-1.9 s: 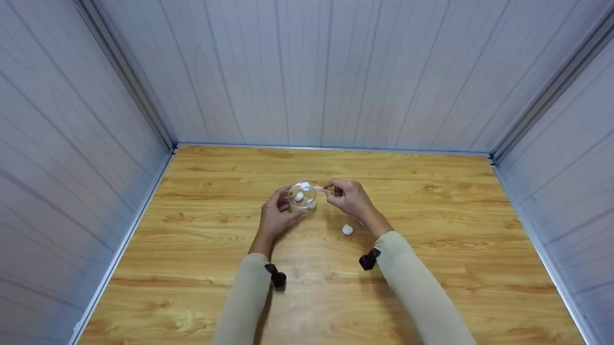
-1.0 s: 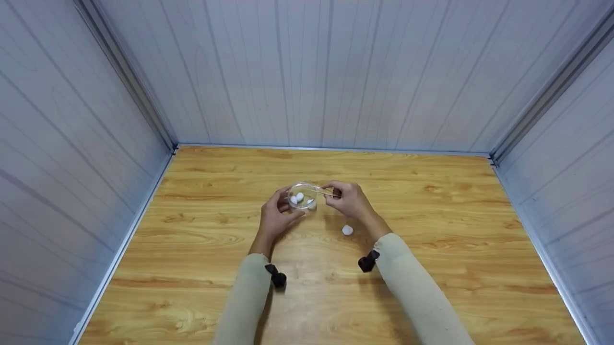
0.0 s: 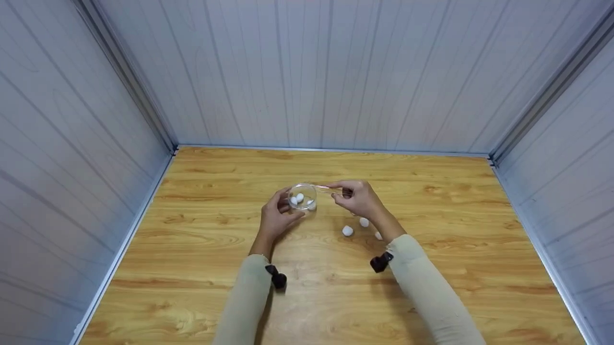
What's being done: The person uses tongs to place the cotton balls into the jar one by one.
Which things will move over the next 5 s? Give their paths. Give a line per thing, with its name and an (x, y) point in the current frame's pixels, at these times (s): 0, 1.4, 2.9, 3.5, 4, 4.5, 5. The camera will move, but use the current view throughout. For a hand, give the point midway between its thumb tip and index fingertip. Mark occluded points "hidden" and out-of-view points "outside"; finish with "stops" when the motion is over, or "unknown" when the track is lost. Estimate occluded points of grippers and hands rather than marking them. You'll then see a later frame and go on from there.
small wooden tongs: (330, 190) (358, 196) (372, 207) (370, 209) stops
right hand: (328, 190) (358, 197) (371, 207) (371, 209) stops

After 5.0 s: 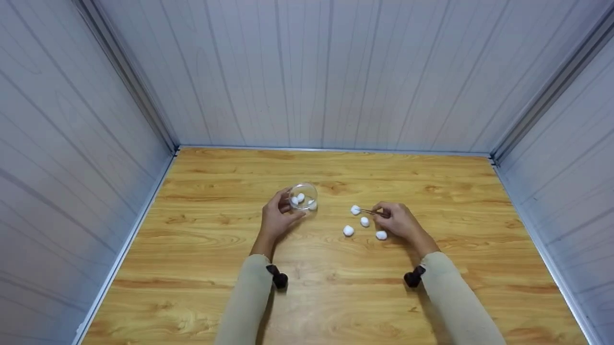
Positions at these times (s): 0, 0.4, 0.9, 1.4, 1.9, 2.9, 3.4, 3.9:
small wooden tongs: (371, 212) (372, 211) (371, 210) (372, 205) (372, 200) (362, 193) (355, 191) (347, 189)
white cotton ball: (356, 210) (356, 209) (356, 208) (357, 202) (357, 197) (347, 190) (338, 188) (331, 187)
right hand: (370, 213) (371, 213) (371, 210) (373, 205) (374, 200) (364, 194) (356, 191) (348, 189)

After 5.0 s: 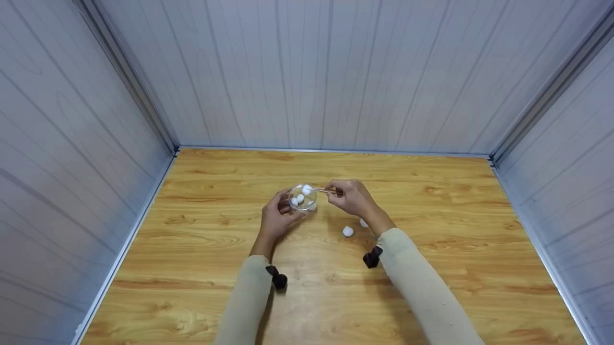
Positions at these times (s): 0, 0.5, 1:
white cotton ball: (307, 190) (303, 206) (303, 206)

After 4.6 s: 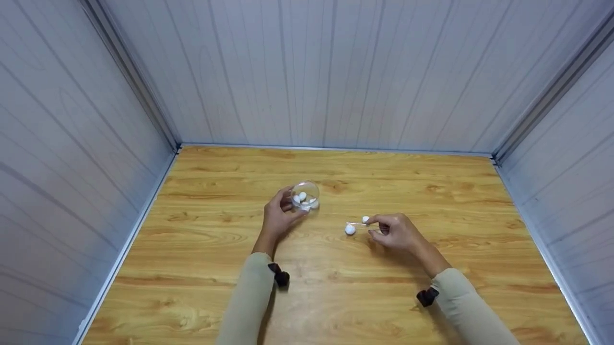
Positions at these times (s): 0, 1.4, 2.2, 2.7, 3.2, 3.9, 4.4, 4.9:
small wooden tongs: (364, 226) (366, 232) (366, 230) (367, 224) (370, 214) (369, 208) (364, 203) (359, 200)
white cotton ball: (350, 229) (350, 229) (350, 227) (352, 221) (353, 210) (352, 205) (348, 199) (343, 195)
right hand: (365, 227) (367, 232) (367, 230) (370, 223) (373, 215) (371, 209) (366, 204) (362, 200)

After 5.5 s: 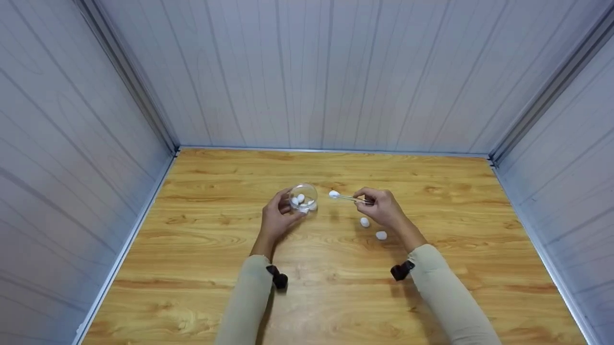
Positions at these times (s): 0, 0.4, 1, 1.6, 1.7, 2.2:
small wooden tongs: (350, 198) (343, 196) (330, 195) (324, 193) stops
white cotton ball: (334, 194) (327, 190) (313, 191) (308, 190) (307, 189) (305, 202)
right hand: (352, 198) (345, 195) (330, 194) (325, 193) stops

